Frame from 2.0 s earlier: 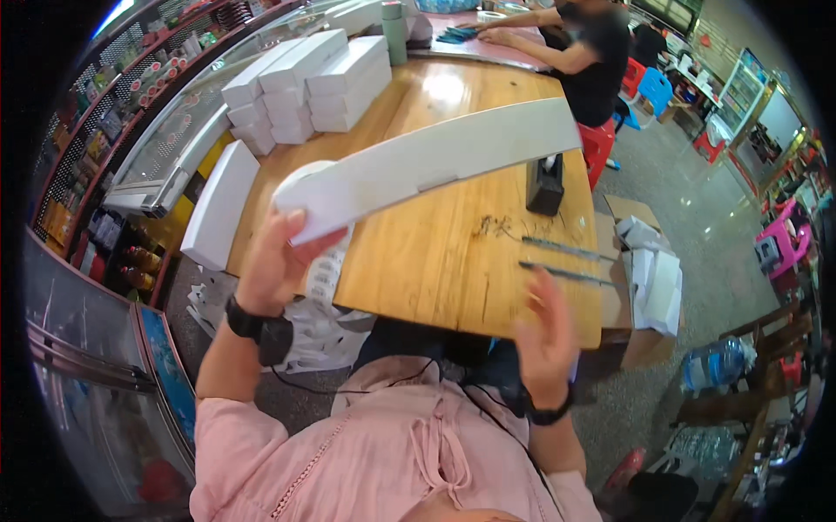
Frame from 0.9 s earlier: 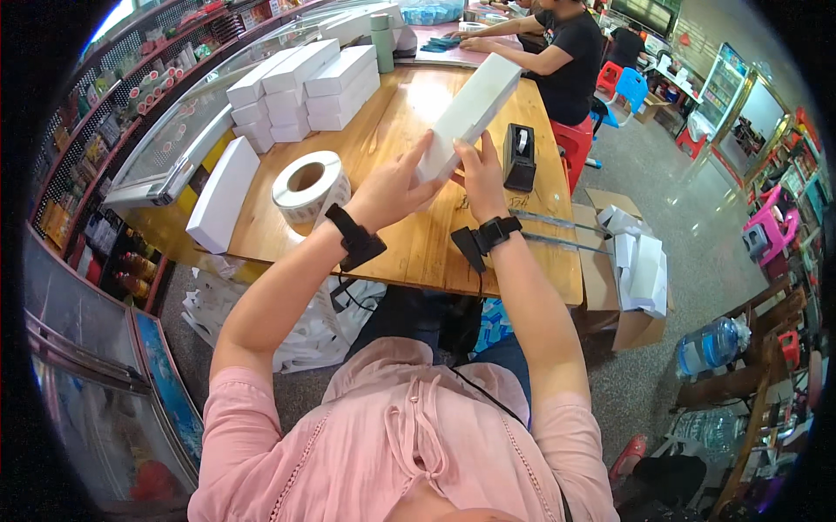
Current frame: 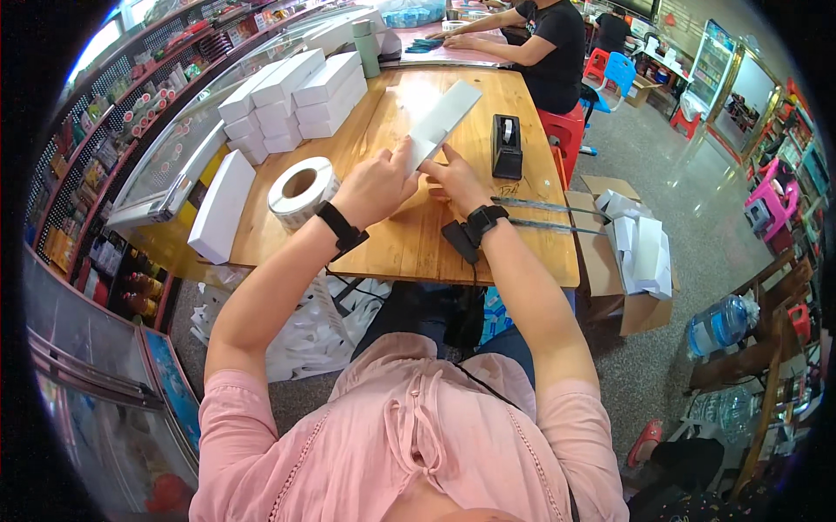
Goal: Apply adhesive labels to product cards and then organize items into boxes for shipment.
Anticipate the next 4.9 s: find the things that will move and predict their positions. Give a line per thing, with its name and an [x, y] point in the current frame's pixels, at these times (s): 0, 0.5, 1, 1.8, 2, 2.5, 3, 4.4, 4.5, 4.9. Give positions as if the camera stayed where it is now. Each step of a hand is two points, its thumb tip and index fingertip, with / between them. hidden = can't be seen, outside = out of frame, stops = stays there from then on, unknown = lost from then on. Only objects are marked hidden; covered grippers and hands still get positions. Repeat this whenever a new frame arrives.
long white cardboard box: [428, 136] [418, 157] [420, 158] [433, 159] [433, 160] [421, 162] [435, 166] [409, 143] [415, 139] [415, 154]
bunch of blue product cards: hidden hidden hidden hidden [426, 185] [414, 179] [428, 191] [409, 149] [417, 144] [417, 162]
left hand: [414, 175]/[403, 139] [415, 173]/[404, 145] [417, 175]/[405, 149] [428, 171]/[420, 159] [425, 171]/[416, 165] [396, 165]/[388, 168] [412, 180]/[408, 171] [364, 106]/[372, 98] [368, 106]/[377, 97] [375, 136]/[384, 125]
right hand: [419, 165]/[430, 146] [421, 160]/[419, 158] [419, 162]/[418, 158] [439, 158]/[432, 161] [438, 165]/[430, 167] [446, 167]/[443, 164] [438, 175]/[433, 167] [428, 169]/[437, 159] [433, 163]/[440, 155] [425, 161]/[434, 144]

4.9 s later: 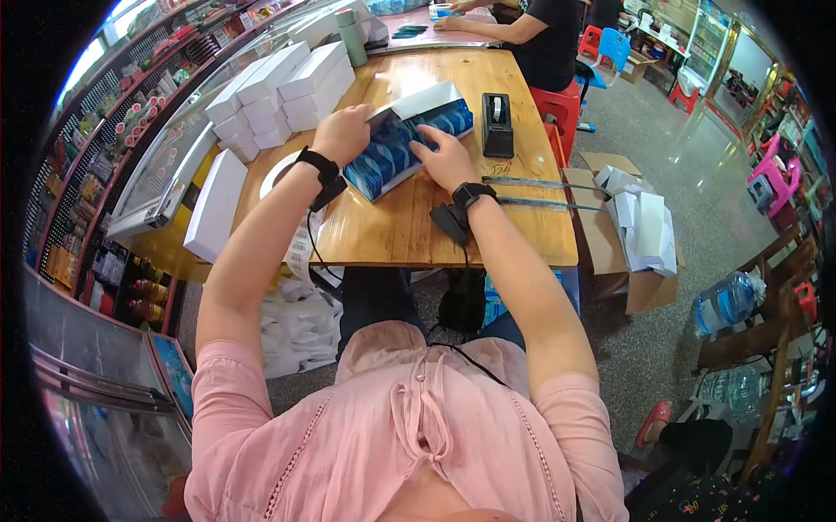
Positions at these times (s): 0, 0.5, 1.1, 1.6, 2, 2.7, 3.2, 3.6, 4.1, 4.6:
long white cardboard box: [404, 138] [405, 140] [405, 140] [401, 143] [405, 144] [396, 142] [371, 95] [383, 73] [388, 95] [375, 87]
bunch of blue product cards: [406, 146] [407, 149] [406, 149] [403, 155] [408, 157] [400, 157] [376, 118] [393, 92] [407, 140] [407, 140]
left hand: [361, 123]/[370, 111] [361, 116]/[368, 109] [362, 109]/[370, 101] [367, 120]/[373, 114] [372, 132]/[372, 127] [367, 109]/[363, 111] [350, 66]/[349, 65] [361, 75]/[373, 57] [372, 118]/[393, 87] [363, 89]/[375, 69]
right hand: [413, 144]/[422, 127] [407, 148]/[416, 136] [404, 148]/[416, 135] [417, 129]/[414, 124] [417, 127]/[416, 121] [406, 136]/[404, 133] [415, 151]/[416, 148] [419, 155]/[420, 152] [419, 152]/[417, 155] [413, 156]/[415, 164]

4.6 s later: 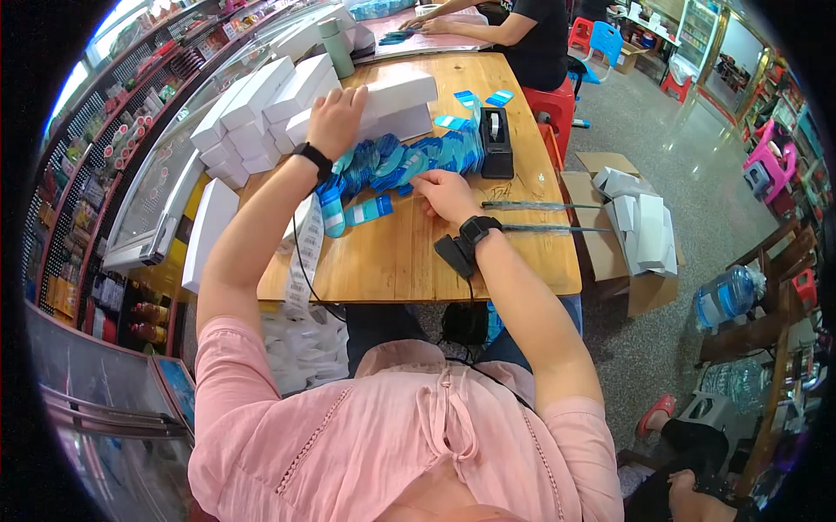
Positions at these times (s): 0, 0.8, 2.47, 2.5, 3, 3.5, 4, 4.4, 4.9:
long white cardboard box: [366, 107] [369, 59] [675, 258] [678, 251] [680, 220] [673, 201] stops
left hand: [354, 109]/[365, 87] [320, 66]/[319, 35] [460, 286]/[455, 243] [459, 287]/[454, 244] [463, 298]/[448, 257] unknown
right hand: [410, 179]/[412, 186] [401, 178]/[403, 182] [649, 298]/[646, 293] [653, 289]/[651, 284] [673, 236]/[665, 230] [666, 227]/[650, 224] [660, 226]/[643, 226] [663, 223]/[646, 226] [669, 222]/[650, 225]

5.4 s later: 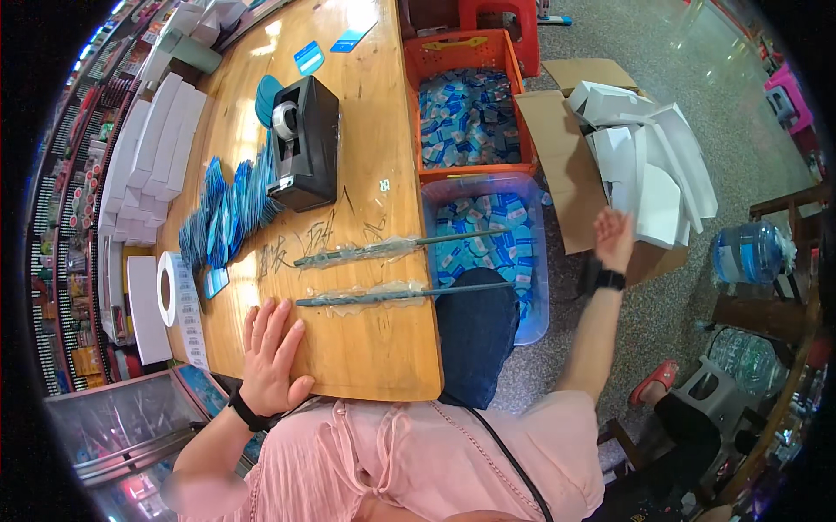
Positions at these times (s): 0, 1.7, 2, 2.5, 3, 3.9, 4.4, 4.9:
bunch of blue product cards: [230, 210] [230, 210] [230, 210] [230, 210] [230, 210] [331, 159] [280, 173] [271, 173]
left hand: [313, 380]/[299, 323] [322, 365]/[318, 339] [319, 362]/[315, 338] [320, 365]/[316, 340] [308, 463]/[331, 444] [247, 384]/[256, 376] [247, 373]/[250, 358] [245, 346]/[233, 328]
right hand: [632, 215]/[613, 211] [610, 102]/[626, 99] [621, 53]/[624, 72] outside [157, 103]/[180, 76] [340, 43]/[359, 43] [218, 125]/[248, 94] [279, 228]/[292, 161]

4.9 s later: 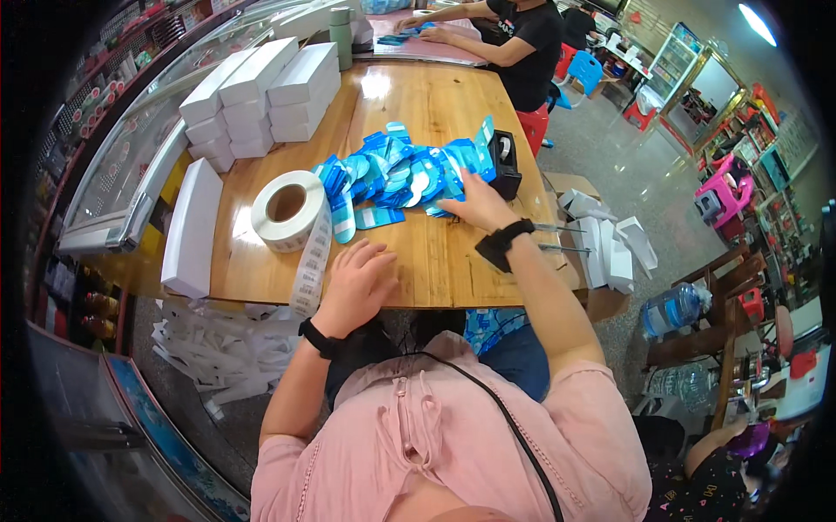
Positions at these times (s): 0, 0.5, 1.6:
right hand: [440, 206]/[460, 170] [444, 199]/[464, 167] [436, 148]/[447, 143]

